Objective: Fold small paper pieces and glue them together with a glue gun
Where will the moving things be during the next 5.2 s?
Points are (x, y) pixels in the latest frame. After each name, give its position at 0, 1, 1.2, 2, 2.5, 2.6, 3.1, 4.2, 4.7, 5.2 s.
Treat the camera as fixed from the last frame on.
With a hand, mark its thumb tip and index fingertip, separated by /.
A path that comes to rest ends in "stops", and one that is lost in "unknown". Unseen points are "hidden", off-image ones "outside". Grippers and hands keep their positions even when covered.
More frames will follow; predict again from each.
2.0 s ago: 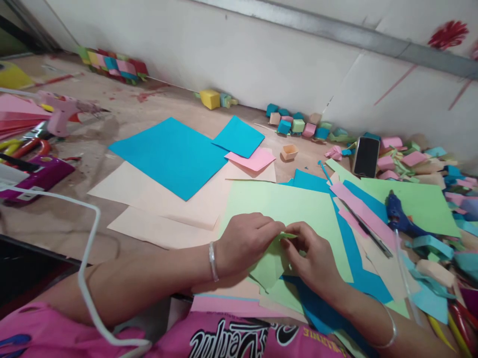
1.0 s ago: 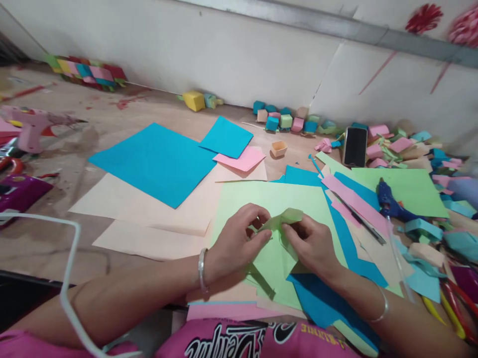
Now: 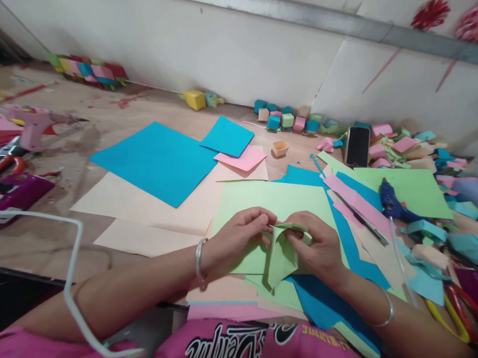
small green folded paper box: (282, 255) (284, 261) (283, 262) (287, 274) (289, 263) (288, 264) (289, 274) (279, 267) (288, 238) (290, 225)
left hand: (276, 225)/(279, 225) (280, 239)/(277, 231) (281, 239)/(278, 234) (282, 238)/(279, 234) (277, 227)/(274, 228) (278, 226)/(275, 228) (283, 240)/(280, 236) (289, 239)/(286, 252) (285, 251)/(285, 225) (287, 245)/(285, 231)
right hand: (289, 231)/(284, 232) (293, 236)/(282, 229) (294, 239)/(292, 237) (288, 237)/(300, 243) (303, 237)/(287, 239) (305, 240)/(286, 239) (294, 234)/(288, 240) (293, 236)/(290, 243) (292, 232)/(289, 226) (285, 232)/(282, 220)

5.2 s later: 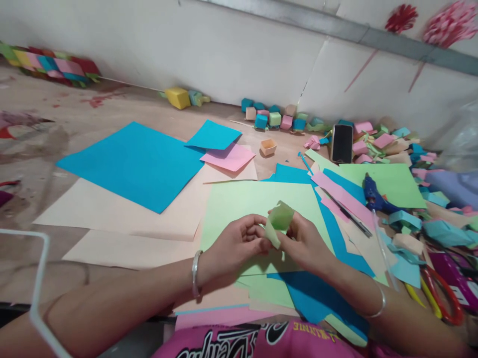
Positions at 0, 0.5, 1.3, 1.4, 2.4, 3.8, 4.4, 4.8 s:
small green folded paper box: (279, 225) (274, 215) (271, 217) (270, 217) (272, 222) (278, 227) (274, 230) (273, 232)
left hand: (276, 245)/(274, 231) (273, 240)/(259, 218) (269, 236)/(266, 220) (269, 235)/(265, 220) (269, 237)/(269, 226) (273, 255)/(271, 221) (265, 252)/(271, 231) (262, 252)/(269, 232)
right hand: (274, 232)/(271, 220) (276, 229)/(279, 232) (281, 227)/(278, 227) (279, 227)/(274, 223) (280, 226)/(277, 227) (276, 228)/(278, 226) (277, 226)/(278, 215) (278, 227)/(277, 217)

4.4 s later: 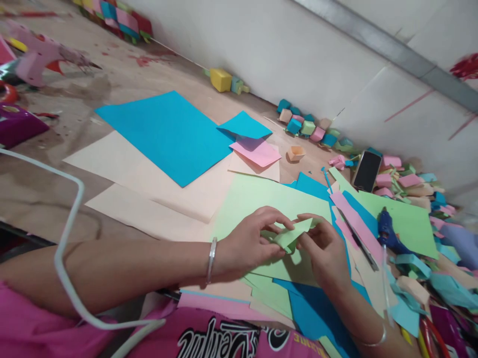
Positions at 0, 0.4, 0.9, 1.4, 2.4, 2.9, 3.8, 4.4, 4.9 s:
small green folded paper box: (294, 236) (291, 237) (292, 234) (291, 234) (294, 237) (293, 247) (292, 258) (292, 256) (291, 245)
left hand: (282, 254)/(293, 235) (278, 253)/(290, 236) (276, 250)/(290, 231) (273, 249)/(286, 238) (285, 248)/(288, 229) (290, 242)/(288, 238) (291, 267)/(285, 248) (291, 265)/(283, 247) (291, 238)/(285, 237)
right hand: (297, 232)/(298, 221) (296, 233)/(296, 223) (296, 229)/(300, 219) (295, 234)/(299, 219) (300, 240)/(297, 229) (301, 247)/(300, 233) (291, 256)/(292, 241) (291, 253)/(291, 238) (298, 242)/(299, 236)

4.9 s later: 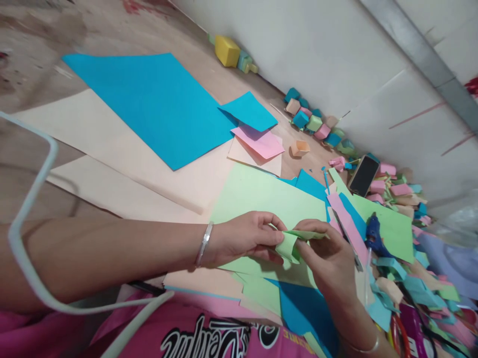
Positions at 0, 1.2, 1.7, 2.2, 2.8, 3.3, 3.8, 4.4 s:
small green folded paper box: (291, 246) (295, 250) (292, 253) (291, 254) (288, 258) (289, 255) (287, 252) (288, 248)
left hand: (294, 239)/(284, 236) (295, 237)/(296, 235) (296, 239)/(296, 231) (299, 247)/(294, 246) (296, 251)/(294, 248) (287, 277)/(295, 242) (282, 274)/(293, 242) (280, 262)/(295, 242)
right hand: (298, 242)/(300, 236) (309, 249)/(307, 249) (309, 247)/(311, 247) (304, 247)/(298, 247) (305, 250)/(292, 256) (304, 246)/(295, 250) (300, 251)/(299, 262) (297, 242)/(282, 234)

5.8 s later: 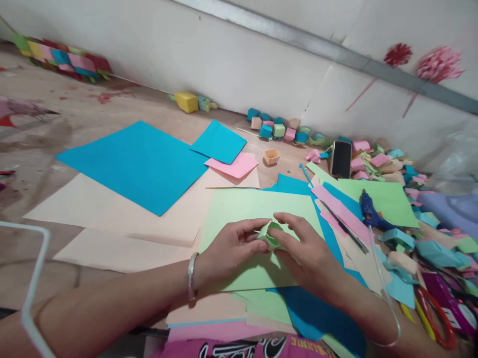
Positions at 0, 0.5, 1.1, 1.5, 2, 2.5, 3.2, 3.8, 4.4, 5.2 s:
small green folded paper box: (271, 235) (287, 153) (273, 151) (272, 151) (273, 151) (273, 152) (275, 169) stops
left hand: (271, 248)/(275, 225) (268, 255)/(270, 239) (262, 256)/(269, 241) (263, 255)/(269, 241) (264, 254)/(270, 242) (263, 255)/(269, 243) (265, 255)/(270, 242) (274, 289)/(288, 251) outside/(329, 319) (250, 271)/(266, 242)
right hand: (283, 243)/(270, 236) (296, 158)/(291, 162) (271, 154)/(273, 147) (272, 155)/(274, 149) (272, 155)/(274, 148) (273, 157)/(276, 151) (275, 170)/(278, 168) (359, 72)/(346, 64) unknown

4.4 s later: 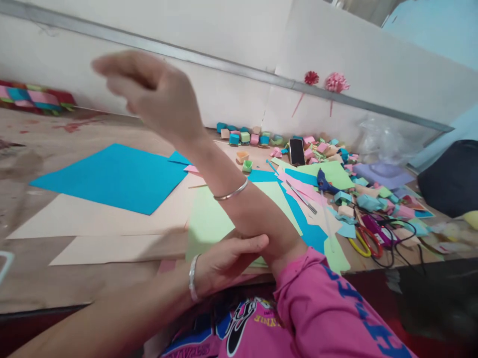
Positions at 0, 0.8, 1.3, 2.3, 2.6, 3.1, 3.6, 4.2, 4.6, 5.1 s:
light blue paper rectangle: (346, 229) (346, 229) (356, 225) (376, 218) (316, 184) (228, 202) (231, 211) (236, 219) stops
left hand: (274, 243)/(280, 232) (234, 240)/(244, 217) (237, 235)/(244, 218) (230, 233)/(240, 214) (228, 210)/(231, 202) (219, 199)/(216, 195) (222, 205)/(219, 207) (215, 213)/(219, 218) (207, 217)/(218, 223) (208, 218)/(220, 224)
right hand: (146, 56)/(103, 69) (340, 241)/(331, 243) (341, 227)/(339, 231) (398, 221)/(396, 218) (345, 192)/(341, 192) (250, 196)/(253, 199) (251, 206)/(254, 204) (257, 206)/(254, 211) (259, 208)/(260, 216) (263, 209)/(260, 217)

